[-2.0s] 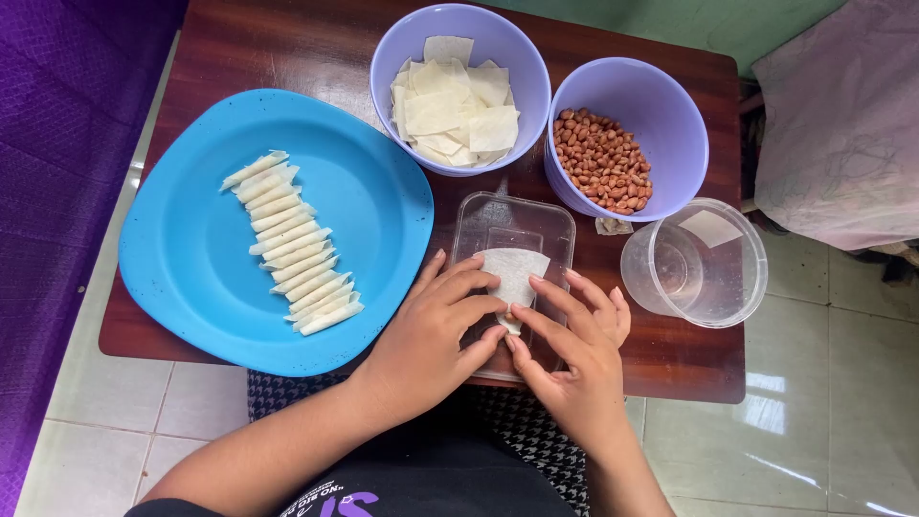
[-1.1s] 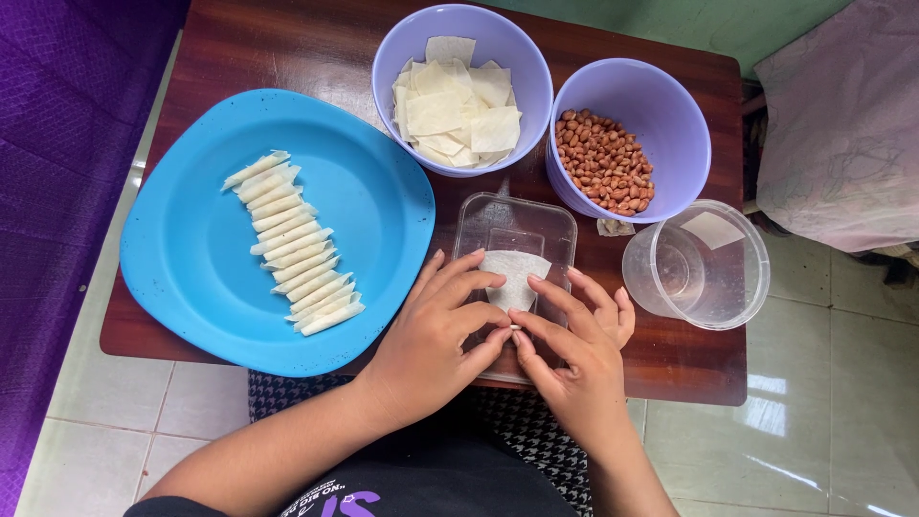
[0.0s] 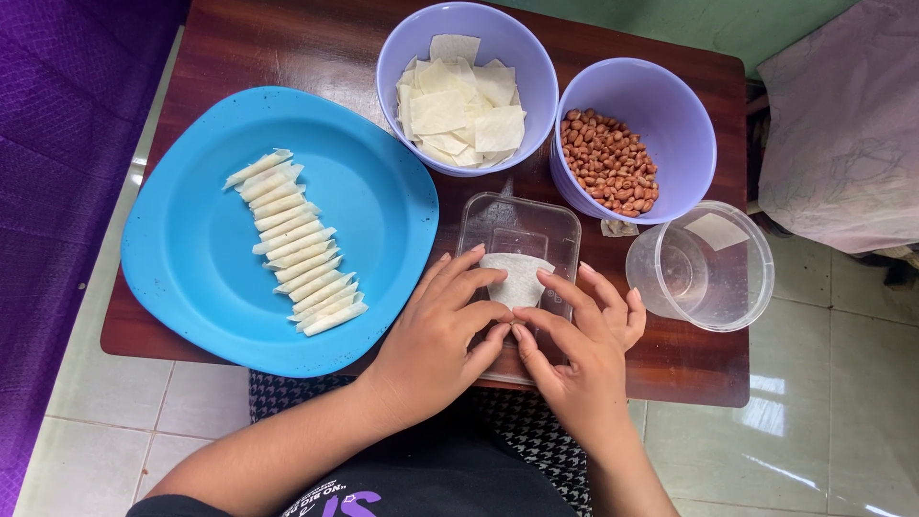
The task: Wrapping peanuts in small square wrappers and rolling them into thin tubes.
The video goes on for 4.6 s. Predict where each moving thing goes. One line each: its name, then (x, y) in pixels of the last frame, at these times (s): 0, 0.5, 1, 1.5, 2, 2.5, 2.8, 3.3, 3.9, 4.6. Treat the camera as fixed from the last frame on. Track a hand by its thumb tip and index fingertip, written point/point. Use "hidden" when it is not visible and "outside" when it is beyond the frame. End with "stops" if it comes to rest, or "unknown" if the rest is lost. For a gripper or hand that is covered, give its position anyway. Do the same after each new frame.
left hand: (504, 325)/(506, 321) (500, 327)/(506, 321) (507, 325)/(504, 318) (507, 324)/(502, 315) (510, 317)/(502, 308) (506, 315)/(500, 308) (504, 317)/(503, 301) (507, 309)/(499, 300) (505, 308)/(499, 299) (509, 298)/(503, 292)
right hand: (518, 328)/(516, 317) (517, 328)/(511, 316) (523, 328)/(521, 318) (521, 329)/(519, 324) (522, 320)/(517, 310) (520, 318)/(521, 316) (521, 313)/(521, 309) (521, 309)/(516, 303) (520, 309)/(519, 303) (526, 300)/(520, 288)

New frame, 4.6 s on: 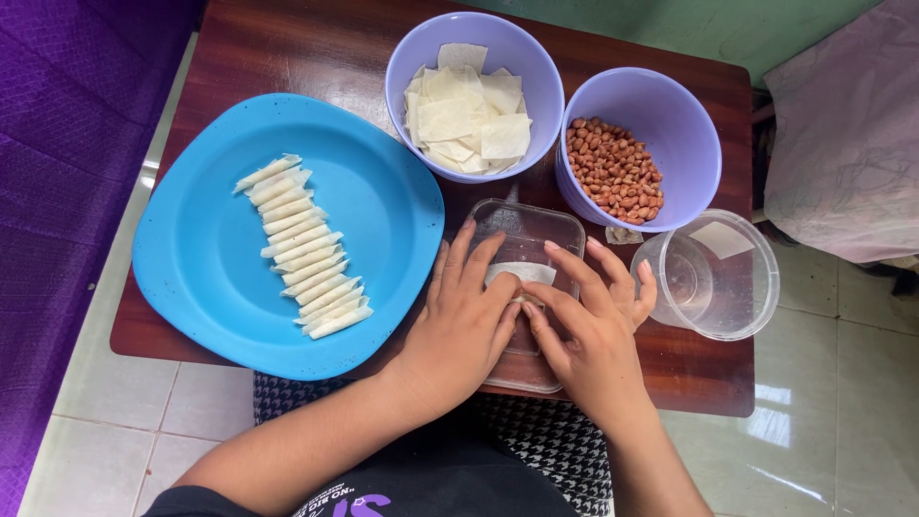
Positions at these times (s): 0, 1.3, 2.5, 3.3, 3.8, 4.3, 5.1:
white wrapper (peanut roll): (521, 281) (522, 296) (521, 297) (517, 297) (519, 300) (521, 304) (520, 314)
left hand: (513, 304)/(507, 297) (514, 320)/(507, 305) (510, 309)/(510, 298) (514, 307)/(511, 287) (513, 304)/(507, 295) (517, 310)/(516, 295) (525, 322)/(519, 313)
right hand: (530, 306)/(524, 294) (527, 316)/(524, 310) (527, 308)/(523, 300) (529, 305)/(524, 299) (528, 311)/(525, 302) (527, 313)/(525, 305) (537, 326)/(531, 315)

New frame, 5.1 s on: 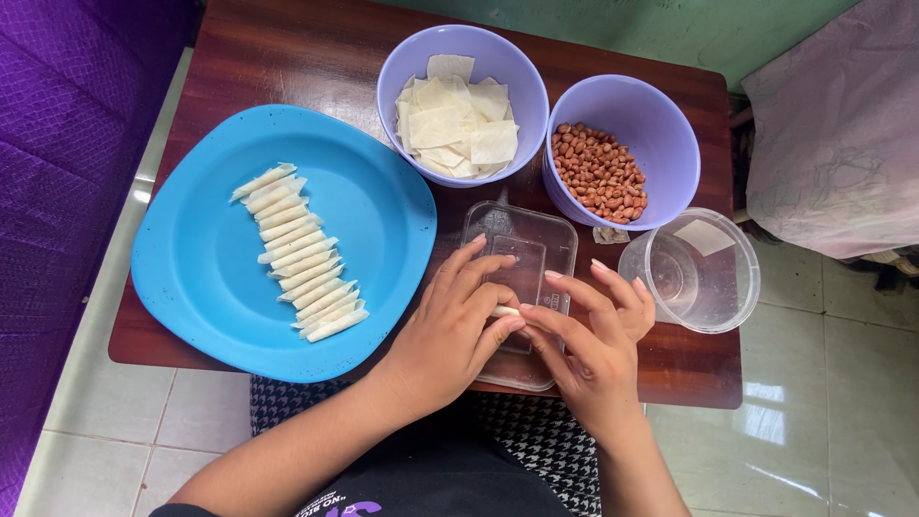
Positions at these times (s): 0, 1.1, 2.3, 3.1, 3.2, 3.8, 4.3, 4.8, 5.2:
white wrapper (peanut roll): (513, 313) (511, 321) (510, 323) (511, 315) (511, 316) (523, 329) (499, 360) (412, 380) (308, 299)
left hand: (517, 320)/(512, 312) (522, 332)/(524, 322) (518, 333)/(524, 330) (511, 325)/(522, 313) (510, 326)/(523, 314) (517, 335)/(529, 328) (500, 376)/(506, 337) (405, 396)/(415, 374) (283, 309)/(298, 296)
right hand: (529, 324)/(524, 314) (531, 330)/(525, 316) (530, 333)/(527, 324) (523, 328)/(521, 314) (523, 328)/(521, 314) (528, 340)/(534, 303) (517, 371)/(513, 360) (425, 394)/(412, 374) (301, 306)/(297, 295)

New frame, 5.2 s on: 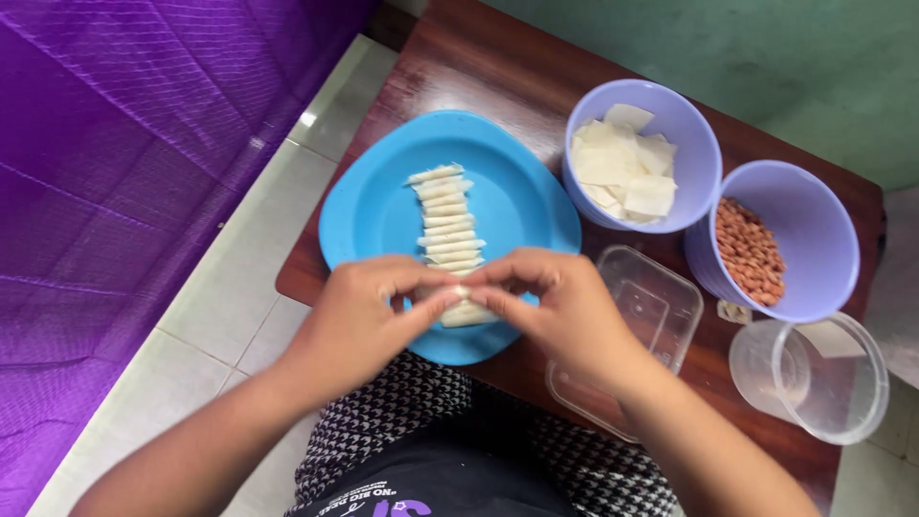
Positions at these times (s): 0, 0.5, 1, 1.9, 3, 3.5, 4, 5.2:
white wrapper (peanut roll): (459, 290) (435, 164) (437, 169) (449, 168) (437, 168) stops
small white square wrapper: hidden hidden hidden hidden hidden (660, 162) (676, 159) (628, 363)
left hand: (457, 296)/(464, 286) (421, 164)/(422, 164) (420, 166)/(420, 168) (437, 177)/(435, 177) (611, 180)/(611, 192) (643, 173)/(658, 157) (659, 159)/(699, 119) (612, 365)/(637, 339)
right hand: (470, 297)/(464, 286) (443, 157)/(438, 148) (447, 163)/(440, 161) (457, 177)/(455, 170) (660, 203)/(672, 209) (681, 173)/(657, 151) (688, 167)/(672, 132) (646, 372)/(653, 363)

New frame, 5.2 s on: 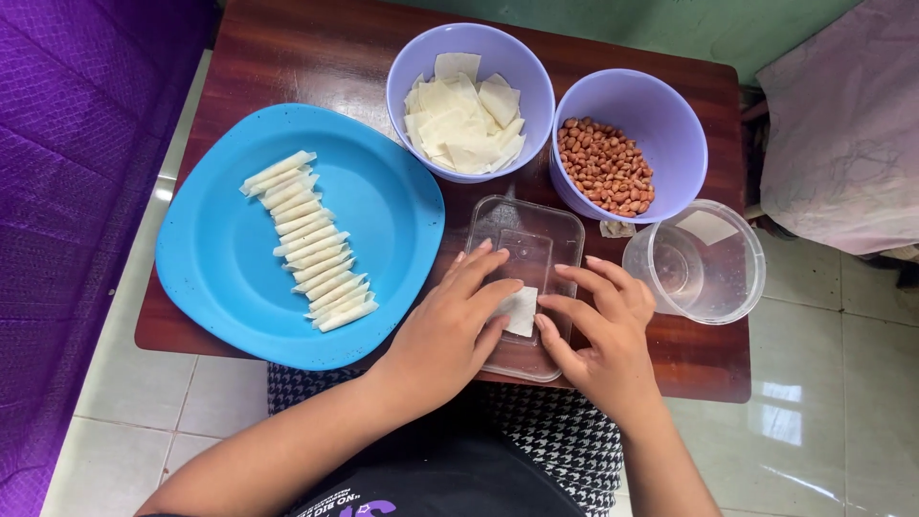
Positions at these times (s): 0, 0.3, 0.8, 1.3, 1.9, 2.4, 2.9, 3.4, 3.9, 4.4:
left hand: (503, 318)/(519, 285) (507, 310)/(514, 293) (536, 334)/(551, 302) (570, 162)/(587, 164) (581, 150)/(589, 149) (588, 151)/(591, 154) (557, 154)/(577, 162) (568, 159)/(574, 173) (568, 157)/(574, 171) (567, 156)/(568, 175)
right hand: (539, 314)/(542, 303) (533, 325)/(529, 294) (582, 327)/(583, 310) (605, 175)/(613, 180) (625, 193)/(628, 142) (630, 166)/(631, 140) (657, 170)/(633, 160) (636, 174)/(612, 166) (604, 182)/(591, 185) (607, 184)/(594, 182)

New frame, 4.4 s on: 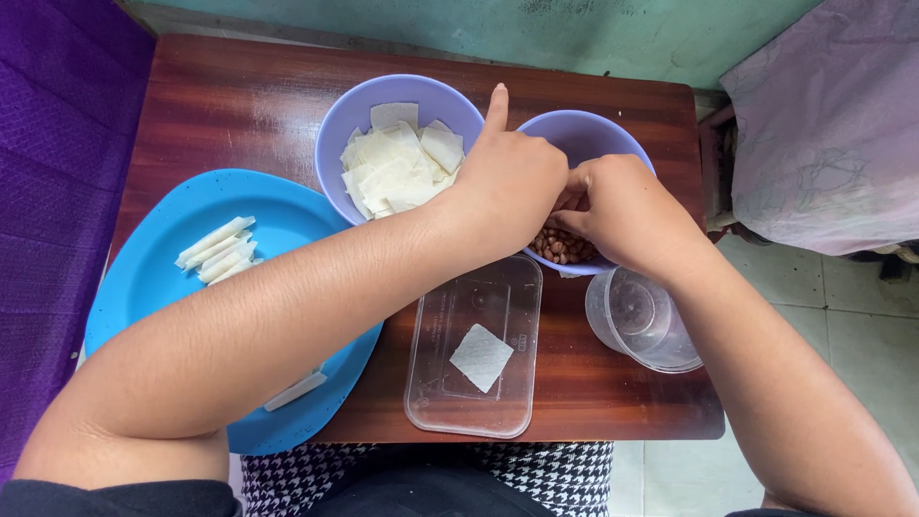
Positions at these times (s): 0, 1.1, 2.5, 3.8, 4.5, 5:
left hand: (517, 192)/(520, 211) (470, 374)/(481, 360) (468, 376)/(479, 363) (467, 374)/(478, 361) (469, 378)/(473, 374) (469, 379)/(472, 370)
right hand: (559, 221)/(546, 218) (487, 379)/(488, 371) (481, 384)/(476, 373) (484, 378)/(477, 369) (485, 375)/(479, 370) (478, 381)/(478, 371)

